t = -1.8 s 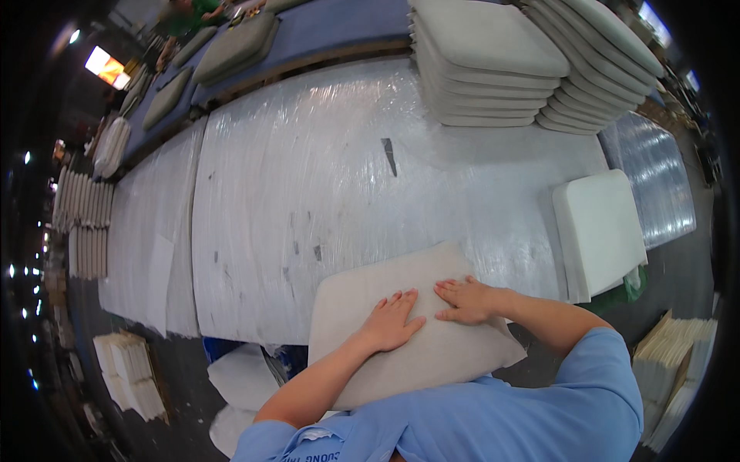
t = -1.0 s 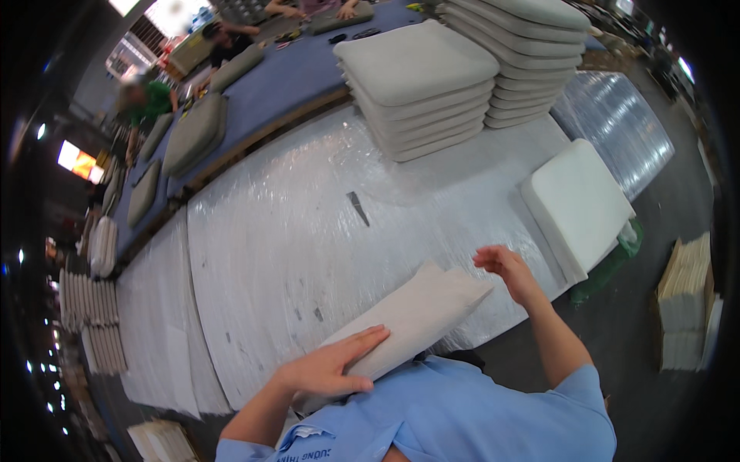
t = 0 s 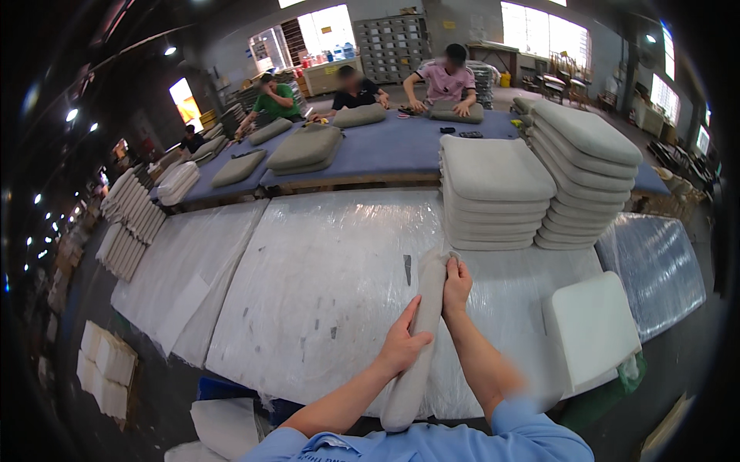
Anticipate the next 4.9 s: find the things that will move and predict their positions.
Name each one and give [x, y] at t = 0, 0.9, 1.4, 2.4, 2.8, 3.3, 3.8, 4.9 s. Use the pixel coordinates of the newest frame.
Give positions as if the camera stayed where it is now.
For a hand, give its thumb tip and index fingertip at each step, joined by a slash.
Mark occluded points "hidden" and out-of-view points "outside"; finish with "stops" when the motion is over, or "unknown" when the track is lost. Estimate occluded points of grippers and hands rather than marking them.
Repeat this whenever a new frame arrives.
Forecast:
left hand: [429, 335]/[419, 298] [439, 259]/[442, 255] [434, 259]/[434, 259] [428, 254]/[430, 259] [429, 253]/[429, 256] [426, 249]/[427, 252] [422, 247]/[430, 254] [429, 241]/[437, 258]
right hand: [452, 257]/[445, 263] [448, 257]/[448, 260] [446, 260]/[445, 261] [445, 256]/[445, 256] [443, 254]/[442, 255] [441, 246]/[443, 248] [436, 245]/[435, 252] [422, 247]/[428, 253]

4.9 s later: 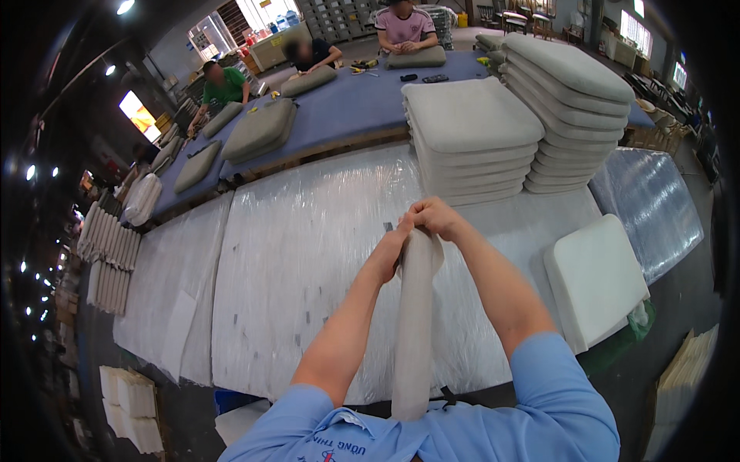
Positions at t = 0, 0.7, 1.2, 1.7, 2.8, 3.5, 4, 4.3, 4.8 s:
light gray fabric-covered seat cushion: [414, 323] [426, 324] [432, 324] [437, 328] [427, 308] [390, 296] [408, 357] [430, 362] [432, 362]
left hand: [407, 213]/[420, 228] [424, 225]/[429, 234] [430, 224]/[437, 228] [455, 228]/[458, 227] [426, 217]/[425, 221] [376, 327]/[343, 295] [417, 370]/[399, 333] [437, 377]/[420, 339] [446, 386]/[435, 351]
right hand: [400, 219]/[409, 225] [447, 260]/[446, 232] [423, 255]/[437, 216] [415, 235]/[438, 199] [413, 398]/[399, 370] [403, 238]/[394, 237] [477, 301]/[445, 307] [487, 304]/[453, 310] [472, 305]/[453, 322]

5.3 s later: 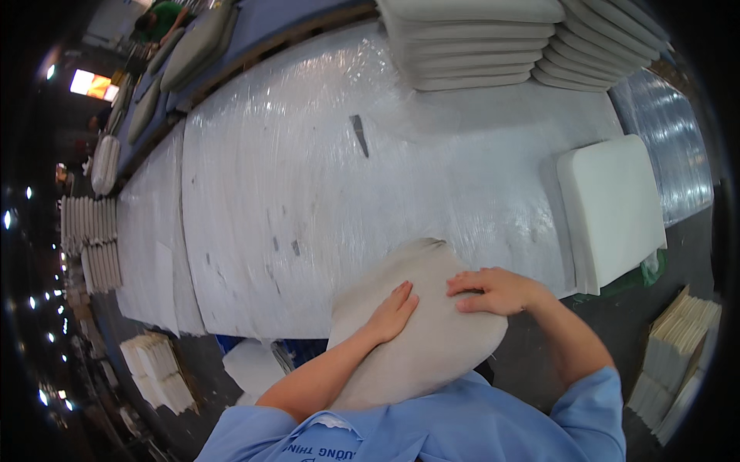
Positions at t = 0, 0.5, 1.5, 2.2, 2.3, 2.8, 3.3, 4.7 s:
light gray fabric-covered seat cushion: [410, 329] [425, 323] [360, 325] [355, 327] [358, 327] [388, 333] [394, 328] [407, 325]
left hand: [415, 297]/[408, 283] [405, 281]/[405, 272] [290, 346]/[272, 326] [438, 323]/[420, 295] [439, 326]/[419, 302] [452, 351]/[441, 320] [440, 315]/[433, 293] [362, 316]/[368, 300]
right hand: [460, 300]/[451, 290] [422, 253]/[425, 260] [445, 306]/[454, 248] [445, 314]/[451, 273] [446, 318]/[454, 278] [479, 349]/[473, 339] [448, 318]/[451, 293] [457, 256]/[454, 253]

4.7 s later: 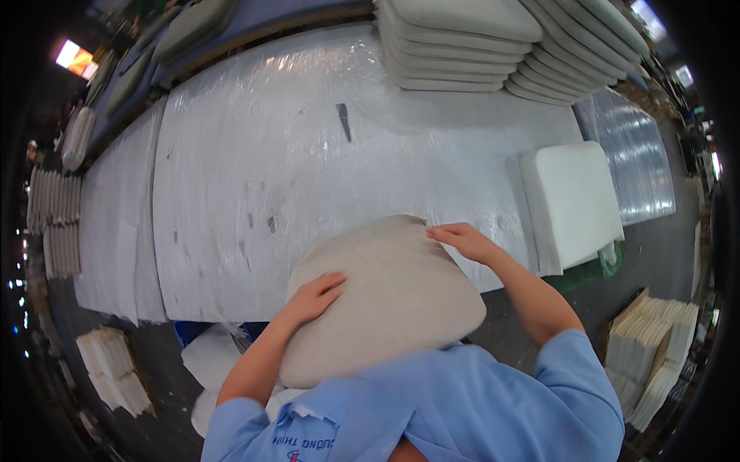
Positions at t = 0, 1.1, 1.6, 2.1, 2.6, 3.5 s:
light gray fabric-covered seat cushion: [384, 300] [332, 273] [346, 282] [366, 303] [332, 241] [370, 234]
left hand: [339, 291]/[344, 277] [321, 270]/[297, 245] [245, 304]/[262, 297] [293, 326]/[292, 306] [304, 281]/[259, 233] [391, 279]/[355, 222]
right hand: [434, 231]/[429, 233] [397, 215]/[404, 199] [454, 212]/[440, 225] [461, 280]/[452, 260] [388, 264]/[391, 253] [336, 145]/[363, 100]

